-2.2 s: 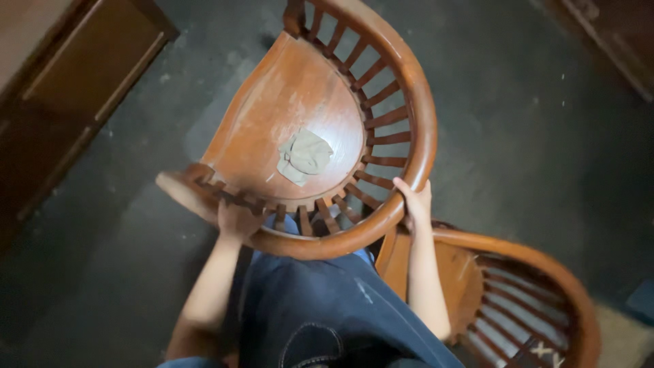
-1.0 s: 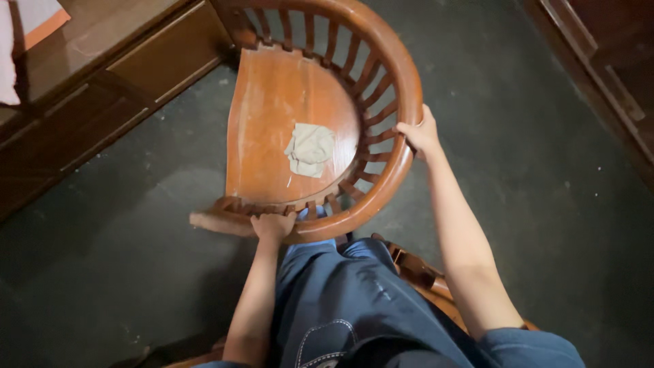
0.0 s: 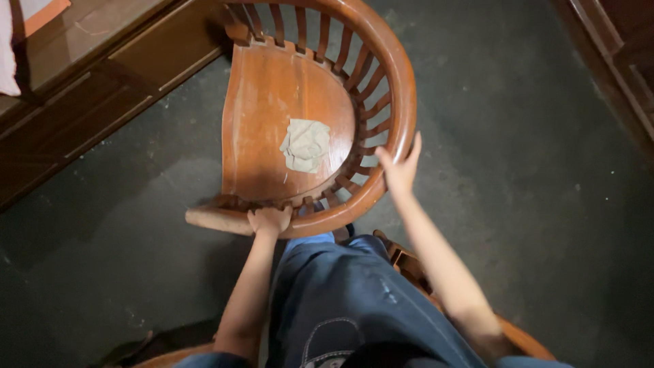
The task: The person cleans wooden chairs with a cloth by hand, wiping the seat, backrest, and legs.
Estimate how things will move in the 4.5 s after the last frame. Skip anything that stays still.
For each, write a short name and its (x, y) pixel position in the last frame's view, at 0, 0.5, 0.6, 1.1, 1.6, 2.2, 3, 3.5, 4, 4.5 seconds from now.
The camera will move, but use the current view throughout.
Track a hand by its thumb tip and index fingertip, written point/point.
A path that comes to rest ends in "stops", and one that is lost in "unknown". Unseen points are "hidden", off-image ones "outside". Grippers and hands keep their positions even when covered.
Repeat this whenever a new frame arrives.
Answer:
wooden armchair with curved slatted back: (301, 118) (294, 118) (293, 119) (306, 115) (319, 111) (309, 100) (279, 111) (278, 102) (278, 112) (283, 100)
left hand: (288, 204)/(273, 205) (249, 201)/(247, 201) (252, 199)/(247, 201) (269, 187)/(263, 193) (310, 191)/(305, 201) (312, 206)/(310, 214) (235, 108)/(234, 92) (235, 50)/(228, 10) (212, 67)/(208, 44) (171, 107)/(155, 89)
right hand: (377, 152)/(412, 135) (329, 197)/(349, 189) (329, 197)/(350, 188) (355, 167)/(370, 159) (390, 154)/(399, 142) (383, 163)/(394, 152) (355, 189)/(393, 194) (315, 220)/(335, 237) (309, 231)/(320, 235) (350, 192)/(365, 191)

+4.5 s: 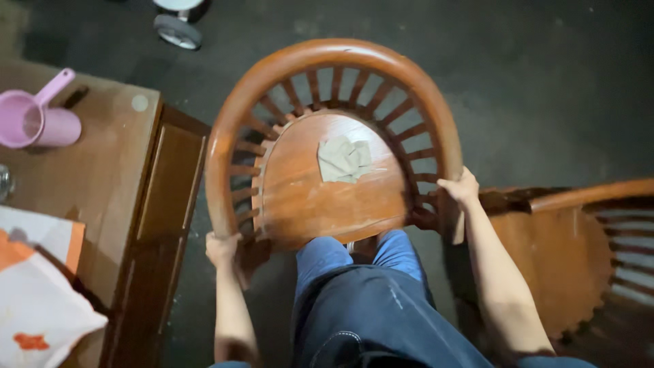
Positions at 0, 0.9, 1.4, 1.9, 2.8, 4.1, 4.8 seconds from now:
wooden armchair with curved slatted back: (332, 158) (318, 168) (311, 164) (314, 156) (314, 156) (321, 108) (332, 107)
pale grey cleaning cloth: (343, 159) (343, 159) (326, 172) (357, 161) (461, 139) (428, 123) (388, 114)
left hand: (242, 234)/(219, 230) (259, 288)/(239, 297) (253, 297)/(232, 305) (310, 194)/(320, 194) (381, 148)/(381, 142) (396, 88)/(369, 89) (356, 120)/(341, 116)
right hand: (439, 181)/(450, 168) (415, 168)/(426, 144) (334, 186)/(334, 171) (388, 230)/(369, 197) (480, 128)/(477, 120) (400, 127)/(399, 109) (372, 154)/(368, 126)

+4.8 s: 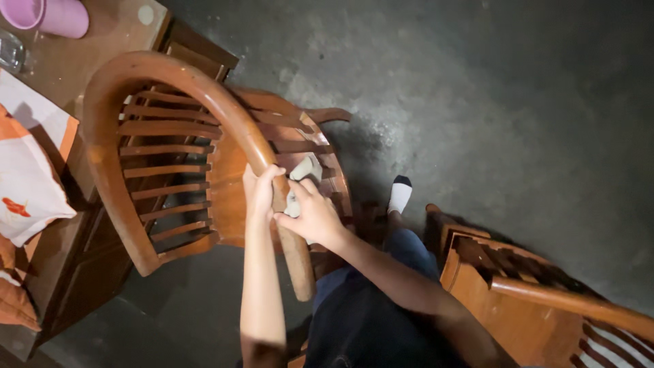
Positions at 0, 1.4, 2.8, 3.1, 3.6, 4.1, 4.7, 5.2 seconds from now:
wooden armchair with curved slatted back: (230, 179) (233, 171) (280, 143) (247, 112) (256, 95) (273, 91) (278, 94) (269, 77)
pale grey cleaning cloth: (304, 182) (303, 209) (355, 124) (286, 101) (335, 118) (310, 104) (365, 155) (292, 57)
left hand: (279, 171)/(271, 158) (276, 148)/(215, 122) (288, 128)/(238, 123) (275, 99)/(232, 84) (266, 93)/(223, 82) (267, 87)/(222, 69) (266, 89)/(220, 70) (283, 84)/(227, 63)
right hand: (277, 218)/(289, 180) (295, 217)/(292, 193) (352, 99)/(342, 93) (273, 107)/(269, 94) (330, 114)/(325, 110) (301, 113)/(299, 109) (359, 149)/(356, 147) (259, 64)/(253, 59)

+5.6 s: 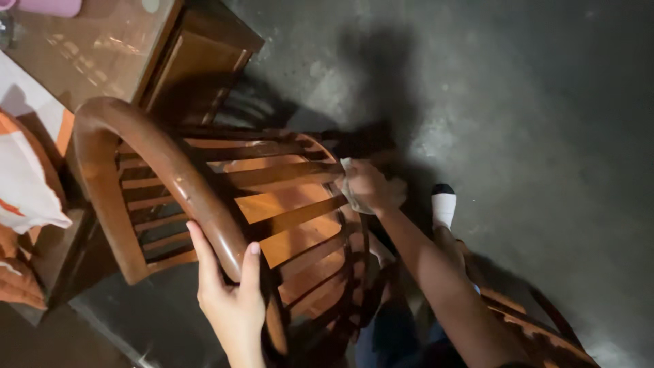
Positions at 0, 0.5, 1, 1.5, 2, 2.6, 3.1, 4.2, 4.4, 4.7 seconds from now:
wooden armchair with curved slatted back: (230, 215) (220, 203) (208, 223) (199, 208) (223, 204) (238, 188) (243, 170) (220, 151) (220, 149) (225, 143)
pale grey cleaning cloth: (358, 188) (292, 157) (344, 196) (348, 216) (359, 195) (396, 174) (350, 132) (394, 119) (386, 129) (372, 136)
left hand: (252, 240)/(184, 219) (242, 226)/(170, 205) (229, 213)/(155, 192) (282, 234)/(273, 225) (305, 153)/(277, 173) (306, 139)/(290, 147) (305, 138)/(283, 151) (303, 130)/(287, 138) (295, 128)/(284, 138) (292, 124)/(279, 137)
right hand: (338, 166)/(337, 163) (278, 166)/(270, 151) (330, 186)/(320, 157) (303, 206)/(305, 183) (316, 210)/(320, 194) (402, 159)/(404, 154) (339, 140)/(341, 140) (366, 136)/(363, 134) (362, 123)/(363, 125) (341, 132)/(339, 137)

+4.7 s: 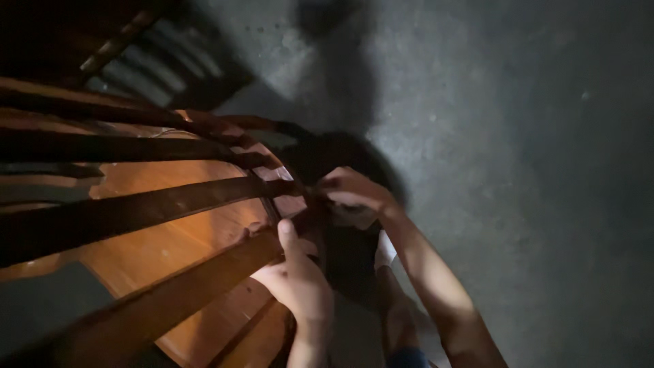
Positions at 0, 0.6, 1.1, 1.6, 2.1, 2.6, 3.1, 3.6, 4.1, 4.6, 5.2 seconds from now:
wooden armchair with curved slatted back: (174, 225) (184, 233) (198, 236) (196, 264) (175, 264) (123, 318) outside outside outside outside outside
pale grey cleaning cloth: (353, 213) (350, 190) (360, 185) (329, 233) (326, 238) (318, 232) (321, 226) (287, 333) outside outside (252, 351)
left hand: (285, 224)/(258, 220) (292, 223)/(275, 217) (301, 234)/(267, 227) (295, 241)/(256, 232) (298, 223)/(266, 216) (361, 312)/(308, 262) outside outside outside outside outside
right hand: (321, 192)/(316, 191) (344, 201)/(347, 193) (349, 200)/(352, 193) (335, 217)/(328, 210) (303, 244)/(315, 213) (289, 248)/(287, 231) (295, 231)/(295, 211) (295, 319)/(299, 303) (265, 366)/(263, 354) outside/(237, 362) (245, 334)/(246, 319)

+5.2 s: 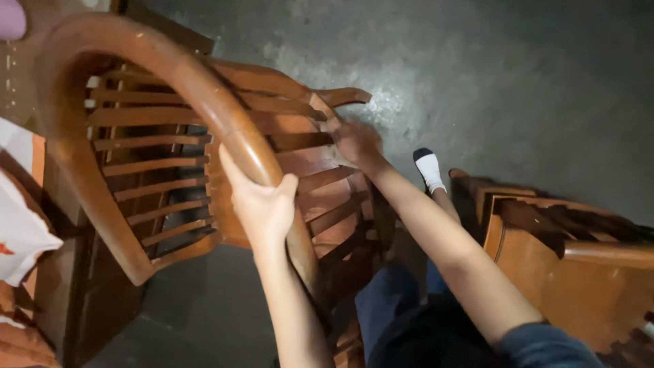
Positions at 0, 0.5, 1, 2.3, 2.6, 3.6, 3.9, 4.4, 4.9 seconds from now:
wooden armchair with curved slatted back: (230, 169) (235, 156) (246, 137) (220, 166) (215, 158) (208, 172) (210, 171) (220, 177) (221, 186)
pale grey cleaning cloth: (349, 148) (363, 180) (347, 159) (308, 175) (359, 155) (305, 152) (337, 153) (351, 157) (330, 195)
left hand: (288, 175)/(221, 137) (289, 166)/(223, 129) (288, 153)/(228, 120) (280, 137)/(216, 115) (265, 136)/(202, 112) (262, 129)/(198, 104) (261, 130)/(196, 103) (260, 133)/(200, 107) (261, 130)/(190, 112)
right hand: (334, 134)/(326, 121) (356, 159)/(350, 156) (319, 157)/(317, 146) (298, 163)/(286, 147) (336, 149)/(322, 151) (299, 175)/(286, 143) (324, 166)/(319, 142) (341, 161)/(336, 143) (307, 215)/(303, 191)

